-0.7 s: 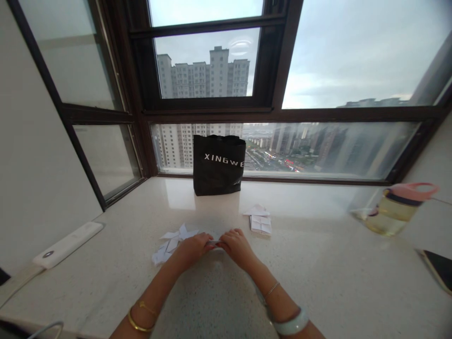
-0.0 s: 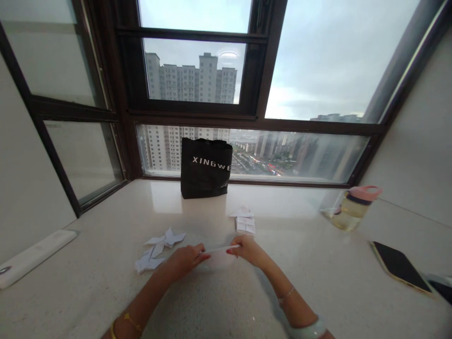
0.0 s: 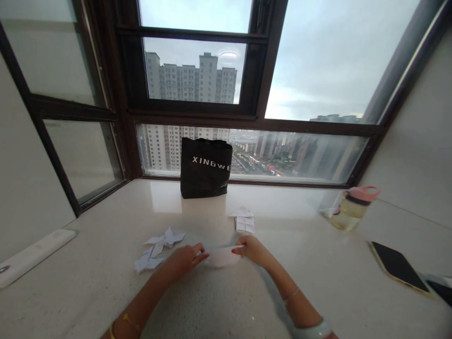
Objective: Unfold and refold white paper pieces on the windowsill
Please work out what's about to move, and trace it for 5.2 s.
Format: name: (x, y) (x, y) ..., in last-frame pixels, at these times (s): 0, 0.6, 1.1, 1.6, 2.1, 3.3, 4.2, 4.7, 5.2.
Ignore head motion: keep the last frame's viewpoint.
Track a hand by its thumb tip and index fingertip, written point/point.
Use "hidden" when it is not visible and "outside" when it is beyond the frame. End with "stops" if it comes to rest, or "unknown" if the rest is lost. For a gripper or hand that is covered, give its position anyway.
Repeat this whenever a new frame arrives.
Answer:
long pinkish-white folded paper: (223, 255) (243, 240) stops
white folded paper piece: (172, 238) (172, 238) (175, 238) (195, 253) (199, 246) (220, 227) (214, 231) (210, 230) (209, 236)
white folded paper piece: (156, 245) (156, 245) (156, 245) (156, 245) (163, 243) (201, 227) (201, 239) (200, 237) (206, 237)
left hand: (207, 255)/(203, 259) (191, 268)/(193, 267) (173, 245)/(171, 231) (193, 251)/(195, 253) (166, 242)/(163, 236) (197, 227)/(194, 225) (205, 232)/(205, 228) (203, 231)/(203, 228) (206, 233)/(205, 232)
right hand: (235, 250)/(238, 257) (259, 239)/(261, 238) (248, 233)/(246, 229) (199, 253)/(197, 252) (205, 240)/(204, 252) (218, 235)/(231, 221) (221, 231)/(220, 234) (218, 232)/(219, 235) (216, 232)/(211, 231)

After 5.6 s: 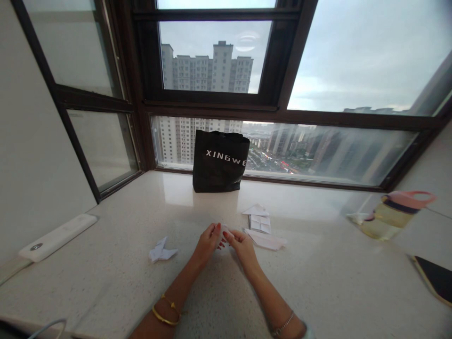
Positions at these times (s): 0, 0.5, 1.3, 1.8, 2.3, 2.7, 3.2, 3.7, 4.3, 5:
white folded paper piece: (223, 236) (219, 245) (219, 248) (220, 240) (223, 235) (222, 241) (247, 256) (272, 264) (278, 263) (278, 263)
white folded paper piece: (222, 238) (218, 246) (219, 249) (220, 241) (222, 237) (222, 242) (245, 256) (271, 265) stops
white pointed folded paper piece: (162, 251) (162, 251) (218, 227) (219, 235) (224, 231) (222, 241) (244, 257) (271, 265) stops
left hand: (220, 226)/(223, 234) (209, 233)/(208, 237) (214, 225)/(213, 217) (217, 226)/(220, 221) (221, 231)/(223, 222) (220, 227)/(228, 234) (234, 244)/(238, 251) (211, 219)/(217, 235) (209, 224)/(209, 237) (211, 227)/(209, 240)
right hand: (225, 233)/(222, 240) (224, 235)/(224, 240) (223, 234)/(220, 238) (222, 235)/(223, 238) (224, 234)/(228, 224) (226, 233)/(225, 238) (251, 249)/(255, 262) (280, 259)/(288, 256) (208, 248)/(208, 248) (216, 231)/(216, 233)

